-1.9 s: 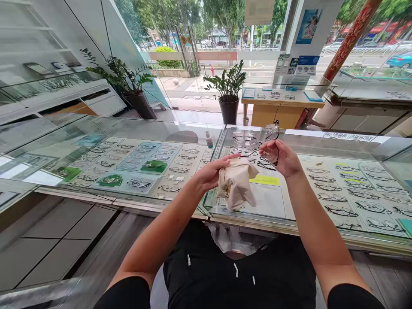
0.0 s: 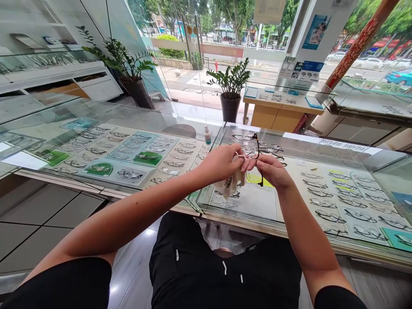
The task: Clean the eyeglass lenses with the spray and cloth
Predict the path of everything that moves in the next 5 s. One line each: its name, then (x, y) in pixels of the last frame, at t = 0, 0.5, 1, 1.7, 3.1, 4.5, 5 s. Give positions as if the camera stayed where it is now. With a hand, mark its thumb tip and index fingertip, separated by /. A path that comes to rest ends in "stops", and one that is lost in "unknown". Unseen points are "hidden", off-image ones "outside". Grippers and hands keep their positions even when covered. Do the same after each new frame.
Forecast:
black half-rim eyeglasses: (257, 157) (259, 155) (261, 153) (262, 151) (268, 149) stops
beige cleaning cloth: (232, 180) (233, 177) (237, 177) (238, 175) (242, 173) (240, 170) (244, 170)
left hand: (242, 159)/(241, 161) (236, 163)/(234, 167) (218, 174)/(225, 169) (212, 172)/(214, 176) (219, 170)/(217, 168) (216, 165)/(213, 171) (228, 171)/(226, 174)
right hand: (257, 163)/(250, 171) (257, 158)/(251, 166) (261, 154)/(256, 163) (262, 152)/(257, 159) (270, 150)/(265, 158) (268, 146)/(263, 152) (272, 144)/(266, 150)

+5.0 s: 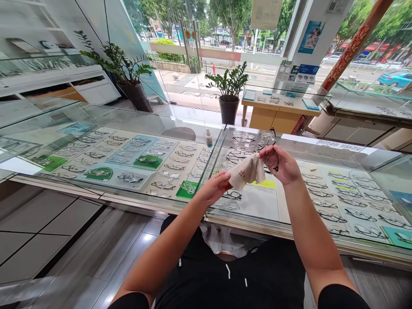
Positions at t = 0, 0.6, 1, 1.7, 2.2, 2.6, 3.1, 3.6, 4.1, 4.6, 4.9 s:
black half-rim eyeglasses: (272, 149) (276, 146) (260, 151) (254, 154) (253, 155) (252, 156) (248, 158) (251, 150) (247, 157) (249, 158) (249, 153)
beige cleaning cloth: (247, 172) (238, 154) (247, 152) (250, 147) (250, 148) (248, 150) (255, 150) (254, 144) (248, 151) (251, 153) (253, 145)
left hand: (231, 173)/(229, 176) (240, 131)/(238, 136) (243, 140)/(240, 143) (247, 142)/(243, 147) (251, 147)/(248, 147) (250, 147)/(245, 146) (252, 147)/(246, 154) (248, 145)/(248, 147) (248, 143)/(245, 150) (250, 147)/(247, 156) (244, 139)/(246, 152)
right hand: (274, 146)/(268, 152) (280, 144)/(271, 151) (260, 151)/(252, 158) (253, 154)/(247, 161) (253, 153)/(248, 162) (252, 155)/(247, 163) (248, 157)/(242, 166) (250, 150)/(248, 157) (248, 155)/(246, 163) (250, 158)/(247, 166) (249, 151)/(247, 160)

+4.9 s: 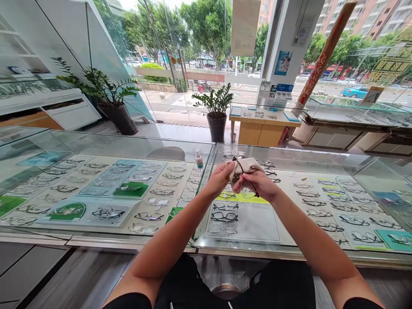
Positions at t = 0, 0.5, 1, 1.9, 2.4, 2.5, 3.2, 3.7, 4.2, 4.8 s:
black half-rim eyeglasses: (242, 175) (244, 180) (245, 176) (244, 177) (243, 179) (245, 176) (242, 179) (241, 181) (261, 170) (260, 172)
beige cleaning cloth: (245, 167) (247, 174) (247, 169) (248, 169) (247, 171) (248, 167) (246, 171) (245, 173) (245, 181) (249, 190)
left hand: (236, 162)/(240, 174) (239, 167)/(241, 182) (243, 173)/(242, 173) (240, 167)/(242, 177) (237, 165)/(241, 179) (241, 169)/(243, 173) (238, 164)/(239, 172) (236, 163)/(239, 175) (242, 170)/(238, 186) (245, 178)/(245, 196)
right hand: (243, 174)/(241, 183) (244, 181)/(242, 190) (246, 177)/(243, 185) (245, 176)/(243, 185) (243, 179)/(241, 187) (244, 177)/(242, 184) (241, 179)/(239, 186) (241, 182)/(237, 189) (262, 168)/(257, 173) (260, 171)/(254, 175)

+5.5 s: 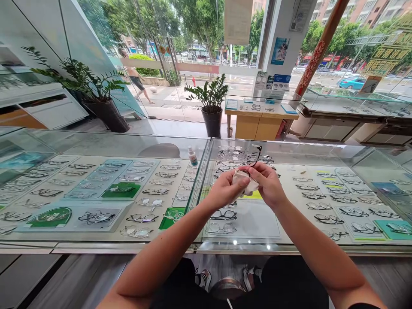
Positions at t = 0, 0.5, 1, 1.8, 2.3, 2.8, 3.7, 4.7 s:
black half-rim eyeglasses: (252, 168) (251, 168) (249, 169) (249, 171) (249, 169) (251, 169) (249, 169) (272, 163)
beige cleaning cloth: (244, 183) (243, 185) (247, 188) (247, 192) (248, 193) (251, 194) (247, 193) (138, 207)
left hand: (251, 181)/(251, 179) (247, 179)/(249, 175) (247, 176)/(249, 170) (243, 169)/(248, 174) (243, 170)/(249, 173) (245, 175)/(252, 173) (241, 168)/(247, 176) (148, 166)/(135, 170)
right hand: (249, 169)/(248, 171) (249, 169)/(248, 170) (249, 169)/(248, 169) (248, 168)/(247, 170) (249, 169)/(248, 171) (251, 168)/(249, 170) (250, 168)/(249, 168) (275, 160)/(273, 166)

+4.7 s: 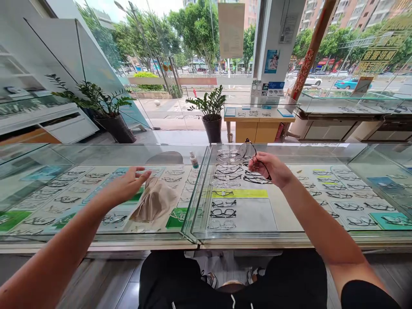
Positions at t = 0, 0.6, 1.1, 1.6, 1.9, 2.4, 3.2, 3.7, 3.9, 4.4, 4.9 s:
black half-rim eyeglasses: (255, 159) (260, 110) (254, 139) (250, 139) (238, 116) (235, 111) (237, 108) (235, 110) (233, 111) stops
left hand: (156, 169)/(146, 173) (202, 105)/(198, 96) (245, 150)/(243, 118) (242, 148)/(236, 128) (229, 129)/(216, 109) (227, 127)/(208, 100) (228, 122)/(209, 102) (224, 122)/(208, 104) (222, 123)/(209, 105) (223, 123)/(208, 105) (227, 124)/(204, 106)
right hand: (256, 156)/(257, 162) (263, 114)/(268, 118) (257, 141)/(260, 146) (257, 135)/(250, 143) (246, 138)/(254, 108) (247, 127)/(260, 99) (248, 123)/(261, 99) (245, 125)/(260, 104) (243, 126)/(257, 105) (242, 126)/(257, 104) (243, 126)/(254, 105)

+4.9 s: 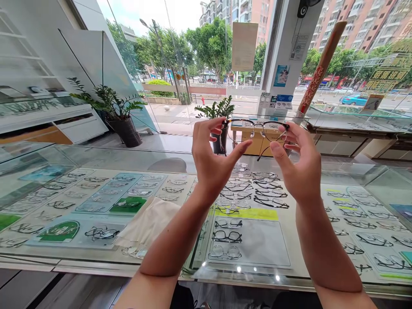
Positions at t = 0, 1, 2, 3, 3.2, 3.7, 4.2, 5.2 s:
right hand: (270, 146)/(284, 123) (267, 145)/(283, 119) (271, 144)/(287, 116) (267, 144)/(279, 122) (264, 145)/(274, 124) (265, 143)/(277, 124) (271, 143)/(285, 122) (297, 133)/(290, 126)

